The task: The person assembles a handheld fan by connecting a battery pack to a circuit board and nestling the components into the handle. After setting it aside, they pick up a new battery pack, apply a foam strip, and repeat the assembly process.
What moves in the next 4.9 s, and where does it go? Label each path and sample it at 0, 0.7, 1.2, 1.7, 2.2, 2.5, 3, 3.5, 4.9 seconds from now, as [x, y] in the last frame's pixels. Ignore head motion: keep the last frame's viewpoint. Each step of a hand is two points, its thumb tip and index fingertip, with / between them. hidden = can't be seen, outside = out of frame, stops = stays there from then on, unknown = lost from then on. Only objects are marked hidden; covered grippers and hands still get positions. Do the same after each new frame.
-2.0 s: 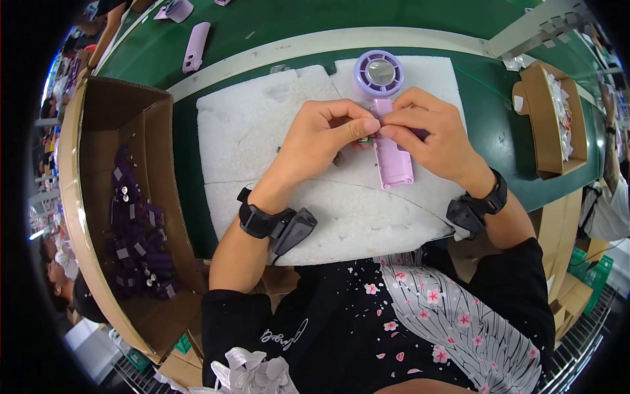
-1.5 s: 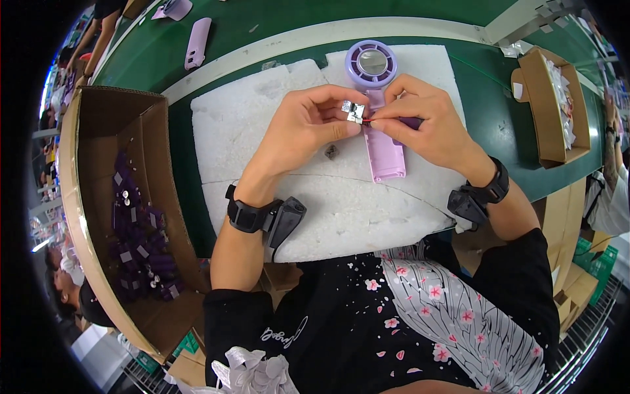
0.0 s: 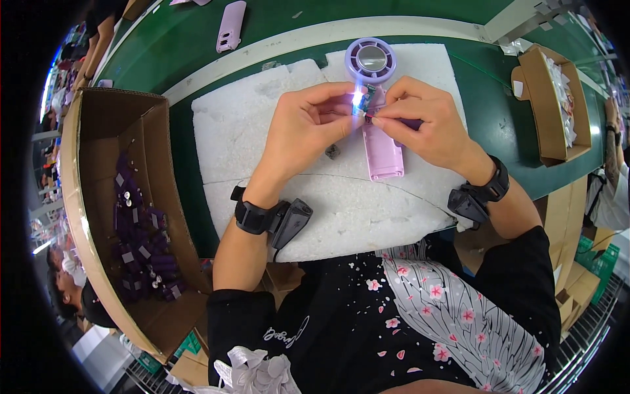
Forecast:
lilac handheld fan with open pink handle: [378, 106] [378, 106] [378, 106] [378, 106] [378, 106] [378, 106] [377, 117] [376, 110] [351, 91]
small green circuit board: [362, 99] [376, 105] [379, 103] [379, 105] [377, 114] [377, 114] [379, 113] [381, 116] [355, 93]
purple two-cell battery pack: [411, 123] [406, 134] [403, 133] [401, 141] [408, 136] [408, 137] [409, 142] [416, 129] [401, 122]
left hand: [356, 122]/[361, 88] [360, 123]/[367, 95] [359, 117]/[365, 99] [358, 117]/[366, 101] [358, 124]/[370, 98] [357, 122]/[370, 97] [357, 116]/[372, 97] [359, 120]/[381, 103] [351, 106]/[353, 77]
right hand: [383, 123]/[383, 118] [381, 119]/[375, 91] [381, 116]/[378, 90] [386, 116]/[387, 98] [385, 121]/[387, 106] [385, 120]/[388, 103] [385, 113]/[391, 100] [397, 139]/[395, 115] [414, 153]/[383, 91]

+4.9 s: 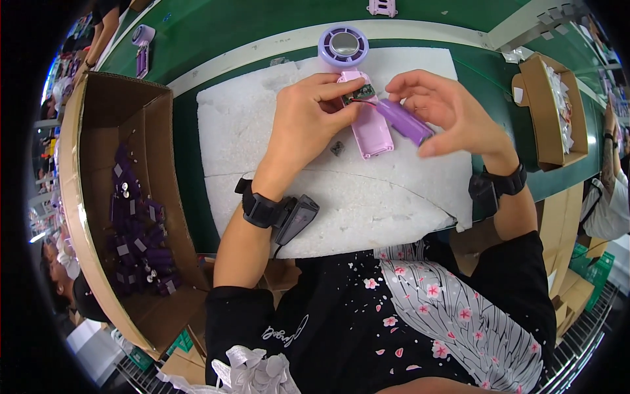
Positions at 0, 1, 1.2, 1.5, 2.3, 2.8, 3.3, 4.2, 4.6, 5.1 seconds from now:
purple two-cell battery pack: [405, 122] [374, 129] stops
left hand: [356, 106]/[359, 78] [350, 102]/[363, 82] [351, 101]/[364, 82] [351, 103]/[363, 84] [363, 129]/[363, 87] [369, 130]/[369, 87] [369, 132]/[367, 88] [368, 130]/[366, 87] [368, 130]/[367, 87] [364, 124]/[362, 80]
right hand: [417, 152]/[388, 93] [385, 159]/[374, 124] [386, 156]/[377, 126] [383, 155]/[385, 128] [380, 160]/[387, 131] [386, 160]/[397, 136] [381, 161]/[390, 130] [391, 159]/[390, 129] [387, 153]/[388, 119] [375, 145]/[380, 107]

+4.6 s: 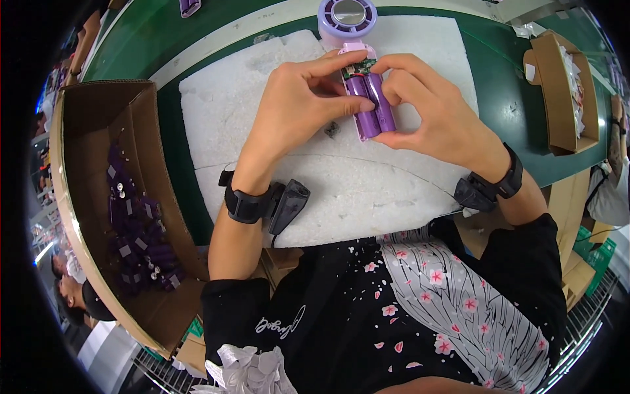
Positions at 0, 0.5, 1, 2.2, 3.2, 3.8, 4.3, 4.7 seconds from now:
lilac handheld fan with open pink handle: [358, 66] [359, 66] [360, 71] [365, 91] outside stops
small green circuit board: [358, 69] [345, 62] [342, 58] [383, 83] outside hidden hidden hidden
purple two-cell battery pack: [370, 106] [371, 110] [371, 111] [376, 136] outside stops
lilac handheld fan with open pink handle: hidden hidden hidden outside outside [410, 56] [416, 90] [418, 73]
left hand: [365, 108]/[362, 60] [360, 102]/[356, 53] [360, 99]/[355, 50] [379, 115]/[380, 74] [364, 66]/[363, 58] [407, 36]/[399, 22] [407, 57]/[398, 32] [397, 63]/[394, 39]
right hand: [387, 131]/[386, 96] [373, 124]/[378, 82] [371, 127]/[369, 74] [392, 140]/[385, 106] outside [447, 88]/[441, 82] [192, 181]/[182, 171] [209, 183]/[198, 174]

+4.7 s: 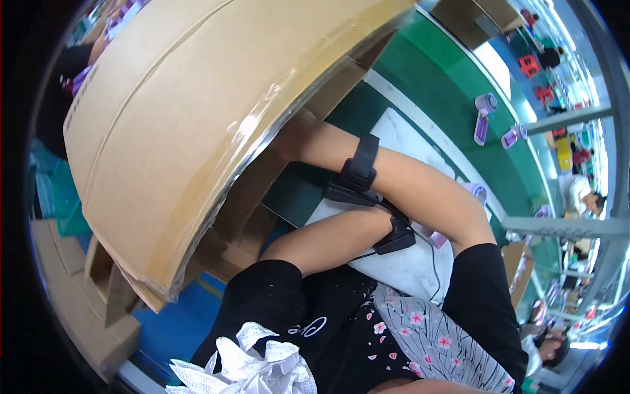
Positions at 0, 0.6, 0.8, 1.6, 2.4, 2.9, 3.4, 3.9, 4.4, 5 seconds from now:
lilac handheld fan with open pink handle: [455, 217] [441, 212] [450, 208] [458, 213] stops
purple two-cell battery pack: hidden [494, 195] [475, 210] [450, 226] [458, 221] [458, 218] [457, 222] [457, 226] [450, 229] [456, 228]
left hand: [444, 202]/[450, 189] [445, 210]/[456, 195] [440, 206]/[448, 193] [433, 210]/[451, 192] [434, 209]/[437, 199] [436, 206]/[434, 198] [434, 211]/[434, 205] [432, 215]/[445, 203] stops
right hand: [264, 145]/[259, 128] [484, 203]/[486, 173] [460, 209]/[470, 200] [441, 215]/[454, 217] [447, 210]/[458, 206] [446, 209]/[455, 205] [447, 213]/[457, 210] [446, 219]/[455, 216] [442, 220]/[452, 216] [446, 218]/[457, 217]

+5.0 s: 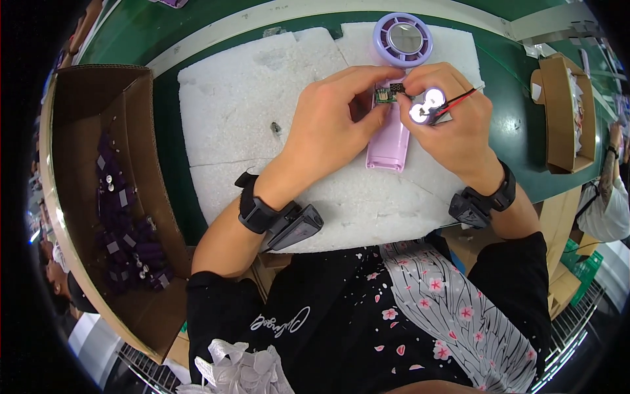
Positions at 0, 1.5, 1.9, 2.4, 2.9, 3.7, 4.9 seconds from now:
lilac handheld fan with open pink handle: [394, 96] [395, 99] [389, 100] [386, 100] [378, 92] [386, 95] [386, 96]
small green circuit board: [388, 94] [396, 104] [398, 104] [393, 103] [379, 96] [386, 97] [387, 98]
purple two-cell battery pack: [429, 107] [442, 94] [440, 102] [430, 106] [430, 111] [431, 119] [421, 128]
left hand: [382, 114]/[393, 77] [377, 107]/[399, 93] [381, 109]/[397, 93] [378, 106]/[391, 92] [377, 104]/[383, 80] [373, 109]/[390, 84] [374, 115]/[394, 84]
right hand: [404, 100]/[414, 90] [413, 94]/[421, 75] [424, 64]/[415, 77] [421, 68]/[413, 84] [407, 100]/[412, 105] [402, 115]/[404, 112] [402, 123]/[401, 117]

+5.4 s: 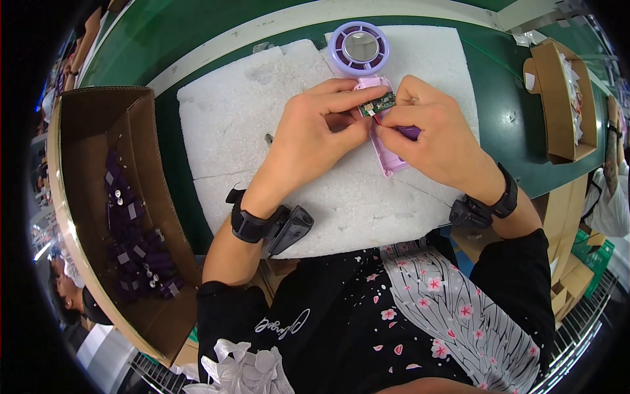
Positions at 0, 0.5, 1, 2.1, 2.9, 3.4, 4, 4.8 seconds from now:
lilac handheld fan with open pink handle: [376, 100] [376, 100] [378, 103] [362, 99] [342, 91] [329, 85] [315, 85] [327, 92]
small green circuit board: [377, 104] [378, 103] [376, 109] [362, 101] [342, 94] [330, 87] [316, 87] [325, 96]
purple two-cell battery pack: [408, 132] [410, 130] [421, 127] [410, 122] [381, 107] [365, 97] [368, 96] [383, 129]
small white backing paper: hidden hidden hidden [423, 122] [393, 102] [377, 89] hidden hidden
left hand: [362, 123]/[380, 90] [363, 121]/[378, 89] [366, 124]/[380, 96] [348, 119]/[369, 90] [333, 111]/[350, 84] [317, 100]/[332, 75] [305, 102]/[320, 75] [320, 111]/[324, 83]
right hand: [389, 131]/[387, 124] [389, 127]/[387, 120] [393, 123]/[394, 108] [405, 135]/[397, 98] [405, 121]/[409, 112] [393, 114]/[397, 108] [530, 72]/[533, 70] [382, 134]/[362, 107]

